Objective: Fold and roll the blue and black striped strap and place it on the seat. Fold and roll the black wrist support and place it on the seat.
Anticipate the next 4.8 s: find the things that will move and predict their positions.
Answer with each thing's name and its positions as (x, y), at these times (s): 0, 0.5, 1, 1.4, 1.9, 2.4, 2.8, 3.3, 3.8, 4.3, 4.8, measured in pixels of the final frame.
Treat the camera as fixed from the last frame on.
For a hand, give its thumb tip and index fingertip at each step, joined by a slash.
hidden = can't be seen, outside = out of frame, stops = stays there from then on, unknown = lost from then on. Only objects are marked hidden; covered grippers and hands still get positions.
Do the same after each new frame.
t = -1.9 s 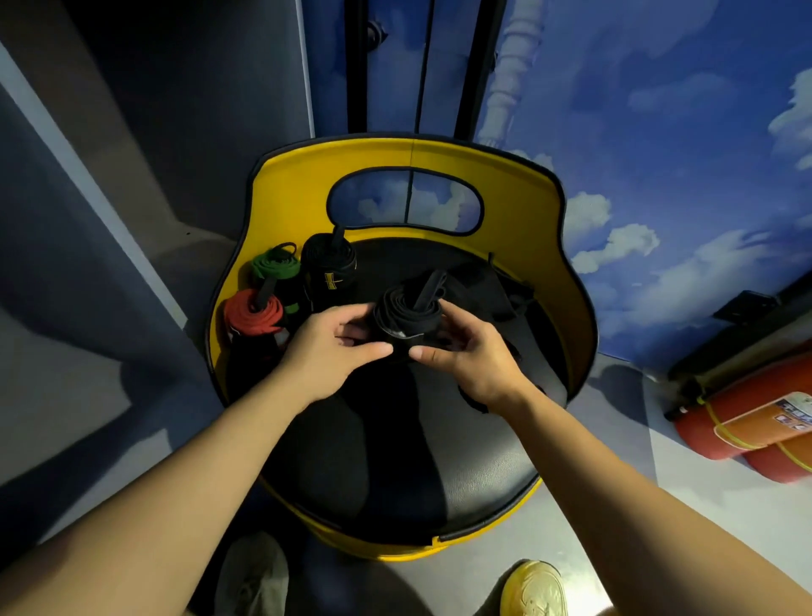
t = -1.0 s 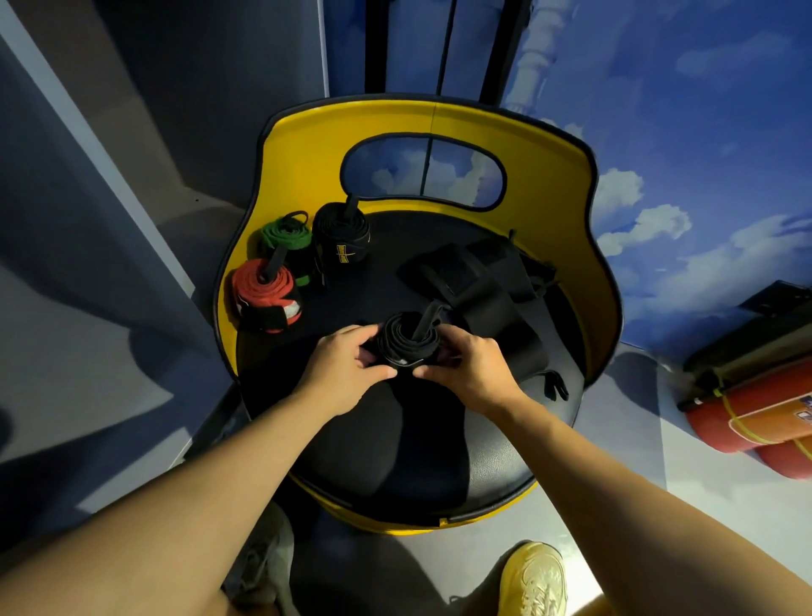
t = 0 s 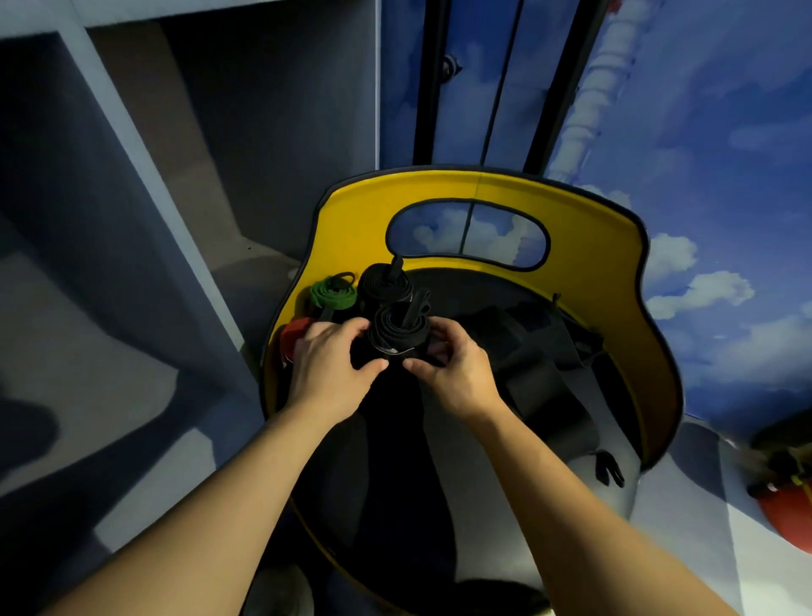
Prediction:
rolled dark striped strap: (400, 333) (384, 337) (385, 336) (388, 336) (385, 323) stops
black XUEYING wrist support: (539, 387) (539, 387) (539, 387) (539, 387) (539, 387) (530, 399) (524, 399) (533, 363) (544, 384) (542, 376) (576, 400)
left hand: (382, 355)/(364, 316) (372, 356)/(356, 319) (370, 353)/(361, 322) (390, 368)/(383, 342) (482, 381)/(488, 385) (473, 339)/(473, 340) (486, 304)/(471, 307) (513, 329)/(519, 331) (530, 320)/(521, 308) (518, 340)/(506, 324) (558, 325)/(547, 302)
right hand: (404, 364)/(422, 323) (391, 362)/(408, 326) (397, 358)/(413, 326) (433, 377)/(437, 363) (542, 411)/(542, 413) (513, 347)/(527, 319) (517, 308)/(516, 320) (560, 296)/(542, 306) (594, 365)/(590, 379) (585, 309)/(570, 310) (634, 337)/(624, 316)

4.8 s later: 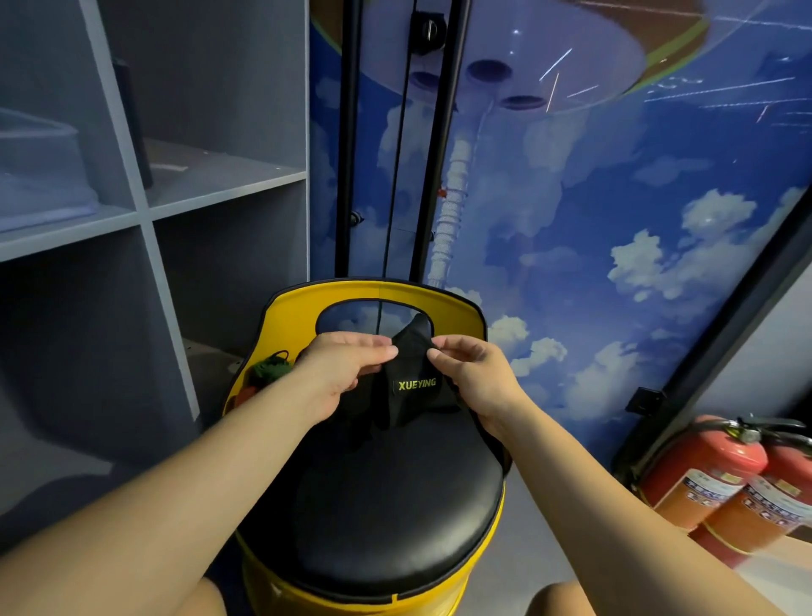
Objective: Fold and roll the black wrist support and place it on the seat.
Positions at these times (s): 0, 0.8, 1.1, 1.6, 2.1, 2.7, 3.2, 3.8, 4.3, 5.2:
black XUEYING wrist support: (410, 387) (437, 380) (423, 389) (421, 392) (431, 385) (379, 449) (379, 423) (381, 413) (376, 412) (354, 324)
black XUEYING wrist support: (442, 381) (442, 381) (442, 381) (442, 381) (442, 381) (442, 381) (442, 381) (427, 378) (424, 381) (405, 330)
left hand: (395, 350)/(391, 341) (369, 330)/(376, 326) (410, 336)/(407, 323) (418, 297)/(413, 289) (417, 220)/(429, 235) (381, 362)/(370, 356) (380, 350)/(370, 344) (383, 358)/(381, 356) (377, 351)/(374, 350) (356, 297)/(360, 308)
right hand: (429, 353)/(427, 346) (432, 320)/(425, 321) (428, 316)/(422, 318) (438, 285)/(431, 295) (462, 205)/(447, 216) (396, 356)/(401, 358) (412, 347)/(411, 351) (439, 387)/(450, 376) (428, 369)/(433, 371) (418, 312)/(405, 299)

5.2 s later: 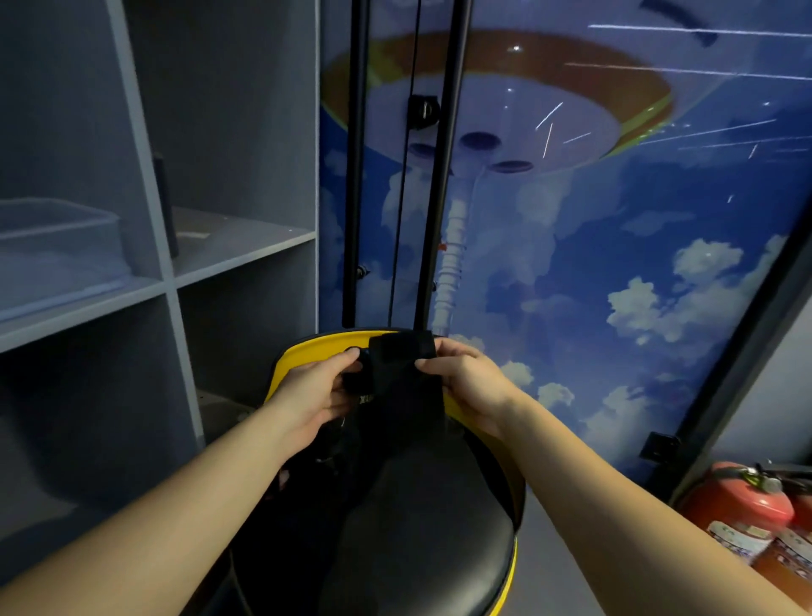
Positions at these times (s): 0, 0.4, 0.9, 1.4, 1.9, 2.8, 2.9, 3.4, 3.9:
black XUEYING wrist support: (358, 381) (355, 404) (361, 357) hidden hidden (369, 339) (369, 335) (363, 349) (364, 339)
black XUEYING wrist support: (406, 387) (402, 425) (390, 422) (385, 419) (395, 426) (405, 431) (403, 434) (407, 438) (399, 423)
left hand: (360, 356)/(364, 366) (375, 362)/(374, 350) (378, 380)/(373, 358) (368, 352)/(373, 360) (395, 386)/(384, 354) (387, 361)/(379, 337) (389, 362)/(382, 339) (364, 365)/(368, 338) (362, 368)/(359, 343)
right hand: (418, 369)/(406, 356) (402, 401)/(396, 390) (435, 355)/(425, 366) (409, 387)/(397, 377) (437, 342)/(429, 355) (418, 363)/(425, 366) (411, 369)/(421, 370) (421, 376)/(412, 373) (418, 351)/(411, 344)

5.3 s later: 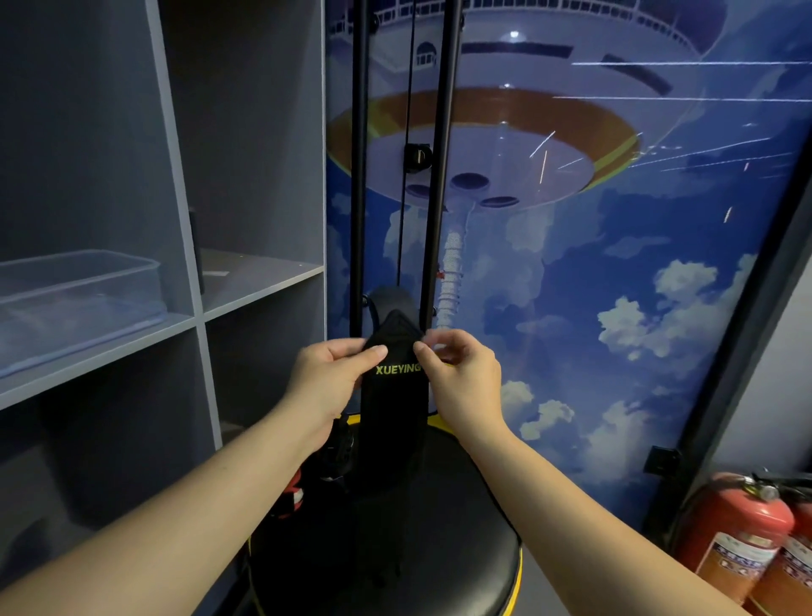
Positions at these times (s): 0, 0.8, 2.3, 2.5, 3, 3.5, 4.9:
black XUEYING wrist support: (377, 413) (403, 428) (406, 527) (405, 523) (405, 528) (405, 528) (396, 535)
left hand: (385, 351)/(383, 343) (378, 329)/(389, 334) (380, 421)/(377, 423) (379, 421)/(375, 424) (375, 428)/(376, 421) (373, 481)/(379, 473) (392, 609)/(399, 608)
right hand: (418, 338)/(421, 340) (421, 335)/(409, 331) (408, 419)/(404, 424) (410, 420)/(409, 425) (415, 438)/(412, 429) (428, 486)/(421, 469) outside/(409, 615)

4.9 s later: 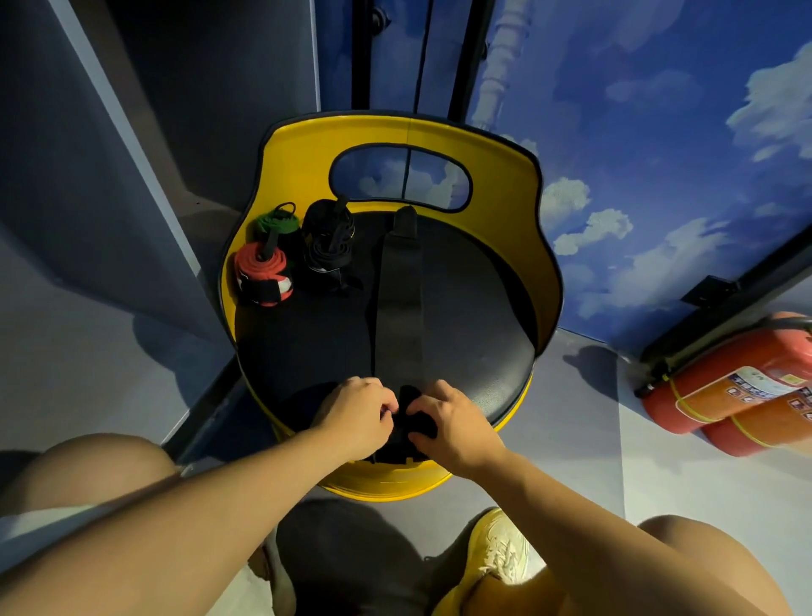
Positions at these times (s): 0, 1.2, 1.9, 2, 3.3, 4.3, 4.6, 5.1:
left hand: (391, 405)/(398, 405) (387, 401)/(388, 405) (381, 407)/(391, 392) (386, 398)/(394, 383) (380, 383)/(381, 366) (381, 363)/(370, 362) (379, 361)/(376, 361) (378, 362)/(370, 347)
right hand: (412, 433)/(409, 410) (418, 405)/(415, 398) (418, 404)/(415, 394) (418, 401)/(419, 399) (416, 393)/(415, 376) (416, 381)/(417, 361) (413, 372)/(413, 363) (415, 368)/(419, 350)

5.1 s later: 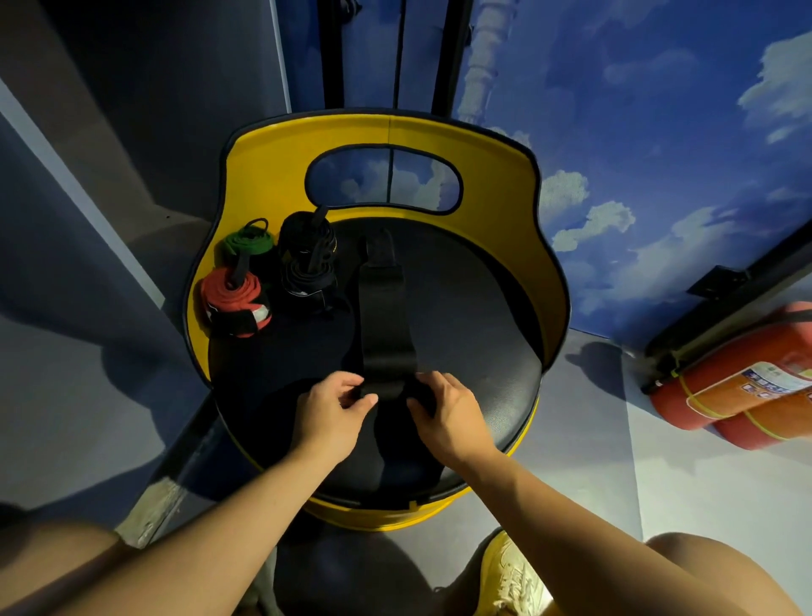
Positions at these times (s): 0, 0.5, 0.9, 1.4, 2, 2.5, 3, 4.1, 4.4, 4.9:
black XUEYING wrist support: (386, 343) (386, 354) (382, 351) (382, 352) (391, 348) (390, 350) (387, 359) (384, 364) (384, 353) (382, 352)
left hand: (371, 395)/(361, 378) (367, 406)/(354, 420) (365, 387)/(344, 405) (370, 391)/(366, 376) (370, 376)/(363, 374) (366, 384)/(360, 366) (365, 380)/(354, 379) (362, 385)/(352, 384) (361, 355)/(346, 384) (367, 385)/(357, 366)
right hand: (413, 399)/(416, 376) (414, 406)/(416, 392) (409, 393)/(413, 379) (412, 395)/(416, 377) (411, 377)/(420, 370) (414, 396)/(420, 374) (413, 395)/(417, 369) (411, 390)/(412, 375) (408, 364)/(414, 370) (412, 391)/(413, 358)

